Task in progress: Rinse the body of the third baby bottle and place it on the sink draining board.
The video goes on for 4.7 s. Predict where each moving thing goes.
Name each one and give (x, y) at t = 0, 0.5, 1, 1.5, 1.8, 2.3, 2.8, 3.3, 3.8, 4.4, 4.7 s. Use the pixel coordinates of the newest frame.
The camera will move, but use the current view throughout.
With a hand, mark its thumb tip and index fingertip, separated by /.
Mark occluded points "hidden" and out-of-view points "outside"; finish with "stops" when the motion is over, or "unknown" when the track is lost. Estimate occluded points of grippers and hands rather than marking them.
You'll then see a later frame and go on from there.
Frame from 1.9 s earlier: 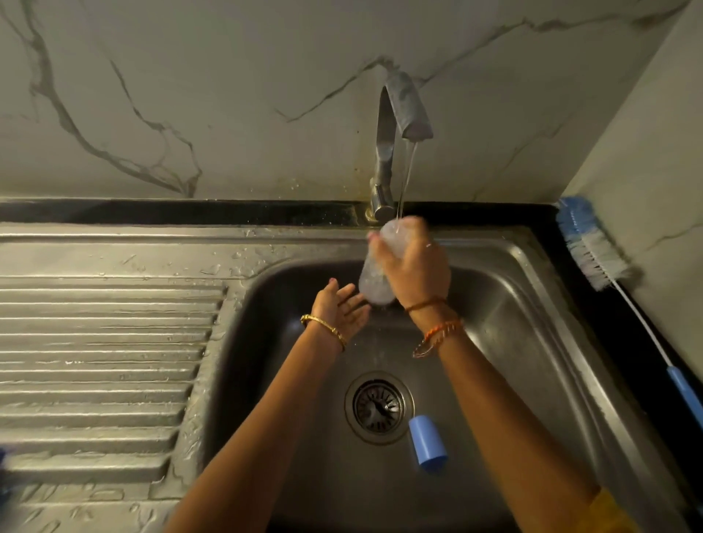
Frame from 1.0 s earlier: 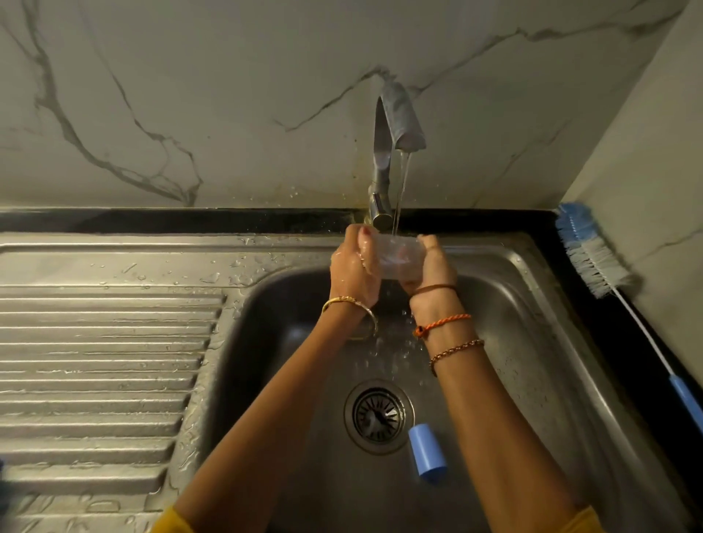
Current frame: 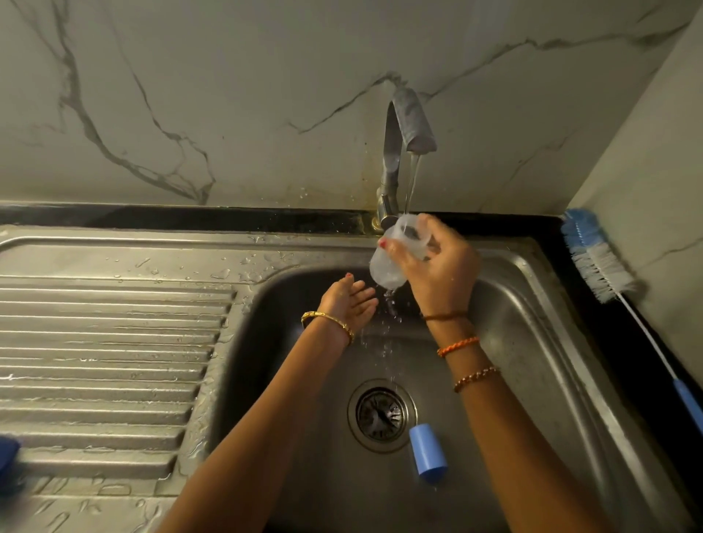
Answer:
clear baby bottle body: (398, 253) (400, 263) (391, 275) (407, 269) (392, 262) (383, 268) (393, 251) (415, 263) (404, 291) (401, 323) (380, 366)
left hand: (354, 275)/(370, 285) (363, 275)/(391, 286) (392, 276)/(390, 270) (429, 260)/(400, 232) (407, 254)/(380, 223) (377, 304)/(382, 280) (383, 284)/(386, 261) (410, 259)/(383, 241) (423, 277)/(396, 242) (427, 330)/(401, 273) (409, 371)/(382, 316)
right hand: (374, 241)/(399, 225) (384, 242)/(405, 230) (387, 244)/(393, 245) (417, 268)/(400, 280) (412, 255)/(392, 271) (375, 239)/(397, 210) (390, 223)/(416, 199) (442, 258)/(429, 261) (410, 303)/(402, 299) (423, 308)/(406, 311) (401, 349)/(386, 355)

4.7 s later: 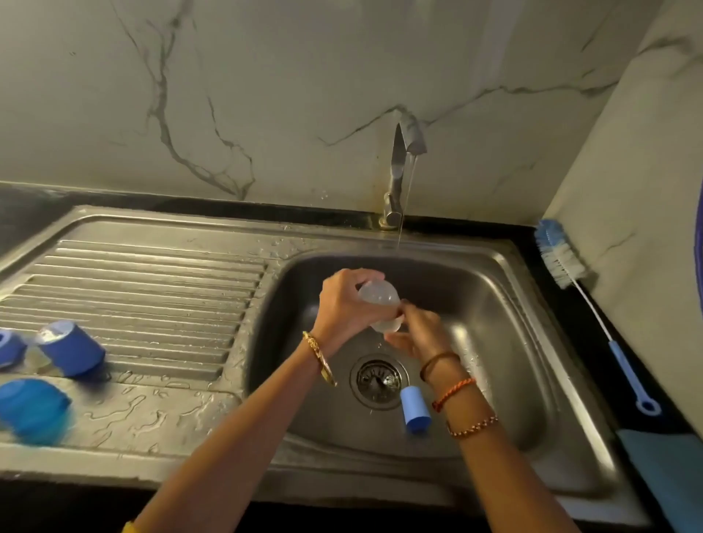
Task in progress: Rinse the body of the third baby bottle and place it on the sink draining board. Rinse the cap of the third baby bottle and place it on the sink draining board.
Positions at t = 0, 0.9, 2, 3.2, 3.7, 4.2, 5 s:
clear baby bottle body: (381, 304) outside outside outside hidden hidden hidden
blue bottle screw ring: (318, 352) (318, 352) (318, 352) (318, 352) (322, 349) (325, 345) (396, 267)
left hand: (402, 309)/(384, 272) (28, 178)/(46, 194) outside (229, 280)/(247, 270) (323, 353)/(322, 350) (305, 340)/(314, 343) (388, 255)/(404, 267)
right hand: (397, 303)/(385, 310) (68, 194)/(76, 223) outside/(21, 267) (279, 281)/(288, 272) (358, 366)/(352, 340) (330, 339)/(325, 341) (393, 269)/(392, 274)

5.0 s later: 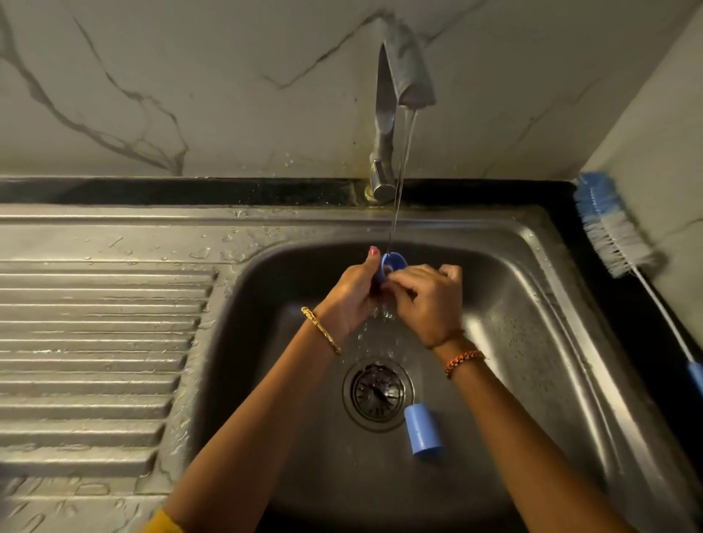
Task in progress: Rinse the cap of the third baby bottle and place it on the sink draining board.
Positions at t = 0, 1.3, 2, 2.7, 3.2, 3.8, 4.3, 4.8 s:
blue bottle screw ring: (391, 267) (387, 265) (394, 263) (395, 262) (383, 253) (398, 259) (408, 267) (402, 352)
left hand: (379, 250)/(401, 268) (378, 267)/(387, 268) (386, 266)/(377, 256) (393, 278)/(386, 262) (376, 257)/(371, 259) (381, 279)/(389, 269) (374, 283)/(380, 275) (361, 370)/(361, 362)
right hand: (386, 275)/(386, 276) (386, 257)/(390, 244) (407, 254)/(391, 248) (401, 257)/(395, 248) (395, 240)/(375, 254) (405, 249)/(394, 253) (398, 270)/(409, 242) (398, 361)/(402, 341)

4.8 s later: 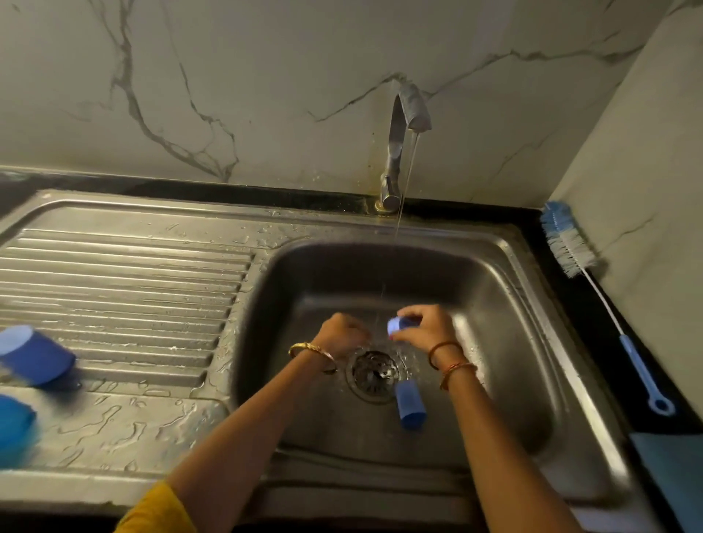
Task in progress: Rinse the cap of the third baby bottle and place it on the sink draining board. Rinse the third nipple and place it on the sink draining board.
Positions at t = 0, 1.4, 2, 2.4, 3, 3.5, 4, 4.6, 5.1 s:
blue bottle screw ring: (400, 326) outside outside (6, 307) stops
clear silicone bottle nipple: (372, 379) hidden hidden hidden hidden hidden (388, 259) (394, 241) (387, 239)
left hand: (366, 337)/(365, 335) outside outside (9, 241)/(29, 240) (318, 333)/(317, 335) (357, 351)/(352, 359) (363, 275)/(362, 274) (386, 236)/(402, 237) (372, 223)/(381, 245)
right hand: (397, 333)/(400, 319) outside/(8, 272) (2, 319)/(9, 297) (56, 274)/(67, 248) (350, 345)/(344, 336) (362, 367)/(365, 362) (392, 259)/(387, 265) (390, 246)/(389, 246) (387, 239)/(375, 242)

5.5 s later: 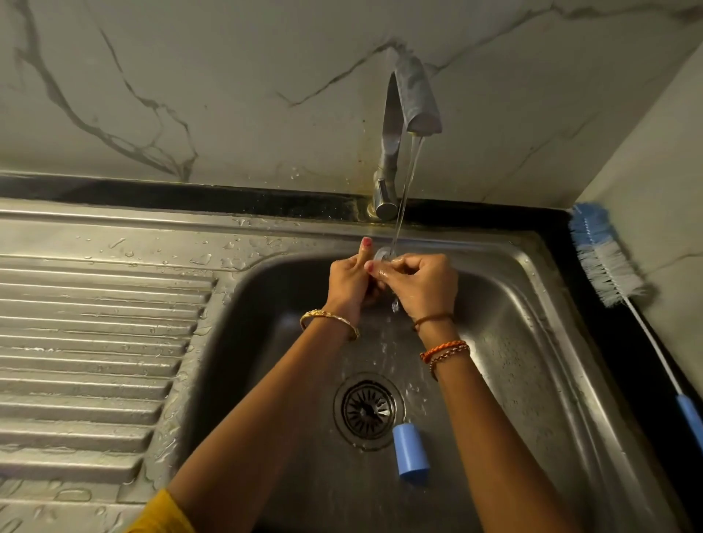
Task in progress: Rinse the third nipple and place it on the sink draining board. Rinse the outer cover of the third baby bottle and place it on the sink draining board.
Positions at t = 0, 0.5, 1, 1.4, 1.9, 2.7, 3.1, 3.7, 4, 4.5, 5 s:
clear silicone bottle nipple: (382, 258) (399, 265) (393, 267) (393, 378) (213, 320) outside outside outside outside outside hidden
light blue bottle cover: (410, 451) (410, 451) (410, 451) (410, 451) (410, 451) (410, 451) (410, 451) (410, 451) (410, 451) (397, 410) (375, 265)
left hand: (368, 239)/(385, 269) (390, 277)/(406, 269) (372, 299)/(382, 293) (337, 389)/(345, 381) (180, 323)/(189, 307) outside outside (196, 345)/(230, 333) (340, 396)/(352, 387) (364, 378)/(363, 370) (357, 251)/(374, 263)
right hand: (370, 257)/(379, 265) (403, 266)/(401, 258) (384, 270)/(395, 254) (391, 378)/(396, 375) (184, 339)/(202, 308) outside outside (277, 332)/(278, 324) (392, 437)/(393, 399) (386, 401)/(392, 402) (379, 269)/(383, 264)

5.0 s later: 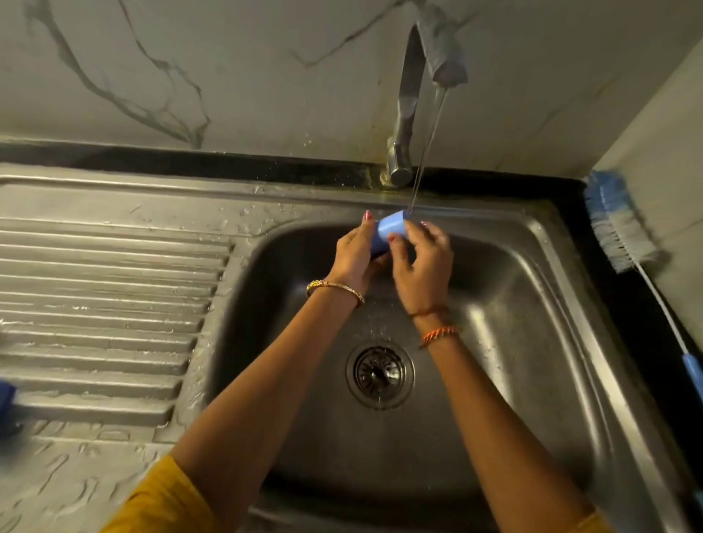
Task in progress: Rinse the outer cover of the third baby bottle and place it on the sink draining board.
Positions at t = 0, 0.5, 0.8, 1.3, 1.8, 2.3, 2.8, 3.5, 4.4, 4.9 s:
light blue bottle cover: (389, 231) (410, 227) (390, 233) (393, 233) (404, 241) (399, 234) (397, 246) (422, 247) (462, 188) (428, 354)
left hand: (372, 217)/(389, 228) (397, 205)/(414, 210) (374, 204)/(399, 226) (387, 219)/(403, 239) (414, 210)/(397, 211) (375, 213)/(410, 237) (358, 259)/(386, 271) (421, 233)/(411, 226) (379, 238)/(387, 226) (355, 343)/(358, 333)
right hand: (394, 233)/(397, 229) (429, 208)/(419, 214) (389, 238)/(391, 240) (407, 238)/(399, 236) (417, 244)/(410, 238) (384, 243)/(398, 231) (381, 246)/(393, 239) (425, 230)/(404, 247) (455, 192)/(471, 168) (418, 354)/(425, 330)

